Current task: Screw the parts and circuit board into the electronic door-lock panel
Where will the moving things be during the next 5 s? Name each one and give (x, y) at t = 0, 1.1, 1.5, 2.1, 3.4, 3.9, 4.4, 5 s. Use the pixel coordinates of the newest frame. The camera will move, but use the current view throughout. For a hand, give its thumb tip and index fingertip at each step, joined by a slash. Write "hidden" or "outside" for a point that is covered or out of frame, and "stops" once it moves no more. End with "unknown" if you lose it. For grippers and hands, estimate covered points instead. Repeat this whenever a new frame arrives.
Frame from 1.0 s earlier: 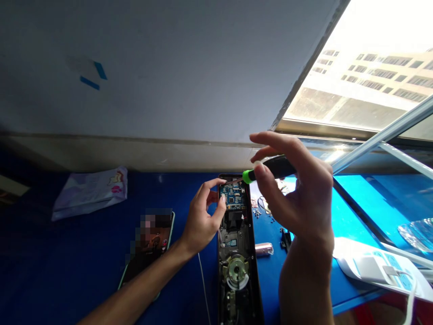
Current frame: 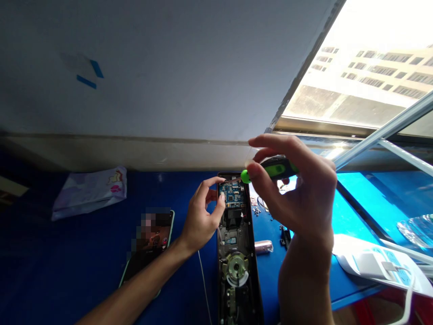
right hand: (253, 168)/(248, 151) (250, 167)/(244, 158) (249, 168)/(241, 159) (253, 166)/(245, 159) (258, 168)/(245, 141) (259, 169)/(243, 148) (261, 172)/(244, 150) (253, 165)/(245, 157)

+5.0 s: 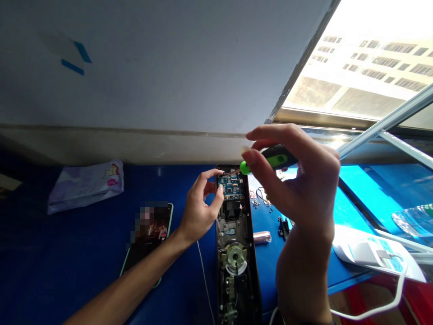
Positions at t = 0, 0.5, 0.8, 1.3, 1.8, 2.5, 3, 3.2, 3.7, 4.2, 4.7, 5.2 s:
right hand: (251, 153)/(244, 145) (247, 156)/(244, 151) (260, 153)/(246, 148) (248, 154)/(249, 149) (248, 156)/(251, 153) (258, 161)/(250, 136) (260, 158)/(250, 137) (250, 158)/(247, 149) (252, 160)/(249, 151) (255, 157)/(250, 147) (252, 159)/(249, 146) (258, 161)/(253, 136)

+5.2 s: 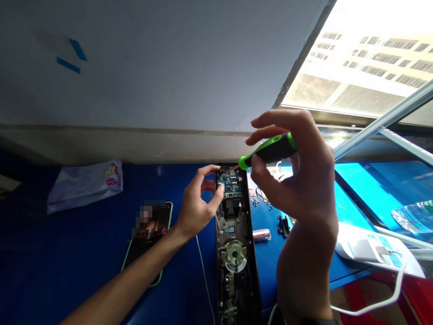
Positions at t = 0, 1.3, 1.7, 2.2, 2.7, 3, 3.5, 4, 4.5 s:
green and black screwdriver: hidden (310, 171) (341, 176) (414, 180) (419, 180) (423, 182) (338, 189) (301, 193) (279, 185)
black door-lock panel with circuit board: (235, 246) (235, 246) (235, 246) (235, 246) (235, 246) (235, 246) (237, 253) (227, 248) (212, 230)
left hand: (223, 185)/(219, 169) (239, 203)/(236, 201) (265, 215)/(257, 221) (258, 193)/(257, 207) (264, 196)/(265, 206) (263, 197)/(263, 206) (259, 226)/(261, 199) (239, 229)/(247, 196) (228, 205)/(230, 174)
right hand: (255, 158)/(250, 132) (307, 163)/(334, 133) (316, 173)/(339, 139) (338, 178)/(336, 158) (333, 181)/(325, 167) (330, 183)/(321, 167) (287, 181)/(286, 175) (274, 184)/(277, 179) (265, 176)/(268, 171)

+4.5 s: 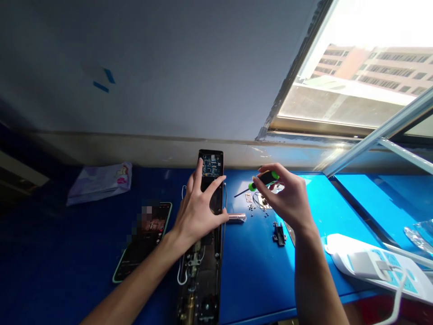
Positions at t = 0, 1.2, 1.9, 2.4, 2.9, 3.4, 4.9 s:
green and black screwdriver: (257, 183) (231, 219) stops
black door-lock panel with circuit board: (205, 230) (205, 216) stops
left hand: (223, 208)/(226, 178) (221, 211)/(212, 177) (215, 209)/(210, 184) (199, 213)/(195, 231) (201, 217)/(196, 236) (209, 217)/(202, 236) (213, 219)/(207, 236)
right hand: (255, 180)/(258, 175) (230, 217)/(229, 214) (228, 205)/(231, 204) (233, 209)/(243, 223) (232, 208)/(236, 206) (250, 205)/(241, 198) (233, 204)/(237, 197)

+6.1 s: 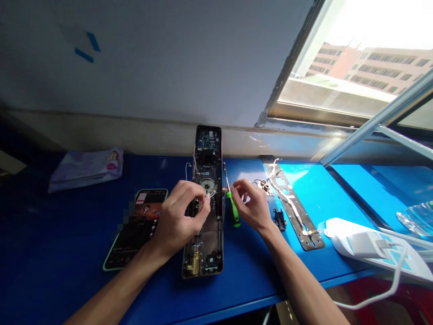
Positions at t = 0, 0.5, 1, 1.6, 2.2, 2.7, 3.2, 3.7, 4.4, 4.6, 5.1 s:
green and black screwdriver: (231, 200) (233, 195) (243, 180) (265, 173) (270, 158) (279, 159) (280, 165) (281, 170) (277, 167) (294, 152) (305, 138)
black door-lock panel with circuit board: (206, 197) (206, 195) (203, 205) (206, 218) (214, 224) (222, 229) (229, 231) (230, 227) stops
small black screw: hidden hidden hidden hidden hidden hidden hidden hidden (260, 197) (265, 192) (256, 189)
left hand: (206, 196)/(204, 204) (204, 186)/(203, 172) (194, 191)/(196, 172) (199, 186)/(206, 180) (205, 189)/(211, 190) (213, 196)/(219, 199) (219, 200)/(218, 180) (251, 196)/(254, 195) (246, 196)/(254, 192) (251, 205)/(257, 189) (251, 204)/(251, 196)
right hand: (232, 189)/(232, 192) (231, 201)/(230, 192) (242, 184)/(241, 178) (263, 172)/(284, 165) (259, 149)/(267, 142) (265, 163)/(272, 155) (265, 171)/(270, 162) (267, 177)/(271, 170) (265, 168)/(265, 160) (276, 148)/(277, 135) (294, 121)/(312, 112)

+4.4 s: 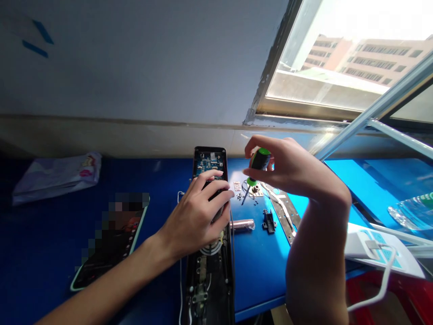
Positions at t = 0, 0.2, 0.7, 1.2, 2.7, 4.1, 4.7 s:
green and black screwdriver: (255, 173) (266, 160) (280, 145) (273, 144) (273, 141) (257, 139) (242, 123)
small black screw: (242, 204) (243, 202) (230, 200) (225, 197) (221, 192) (216, 188) (207, 178)
left hand: (228, 203)/(237, 198) (233, 213)/(240, 195) (233, 212)/(234, 203) (228, 200)/(231, 197) (219, 194)/(224, 192) (215, 189)/(222, 188) (210, 181)/(215, 178)
right hand: (248, 173)/(247, 163) (255, 152)/(255, 137) (271, 122)/(288, 112) (263, 118)/(278, 107) (267, 115)/(278, 102) (237, 124)/(258, 106) (235, 136)/(265, 59)

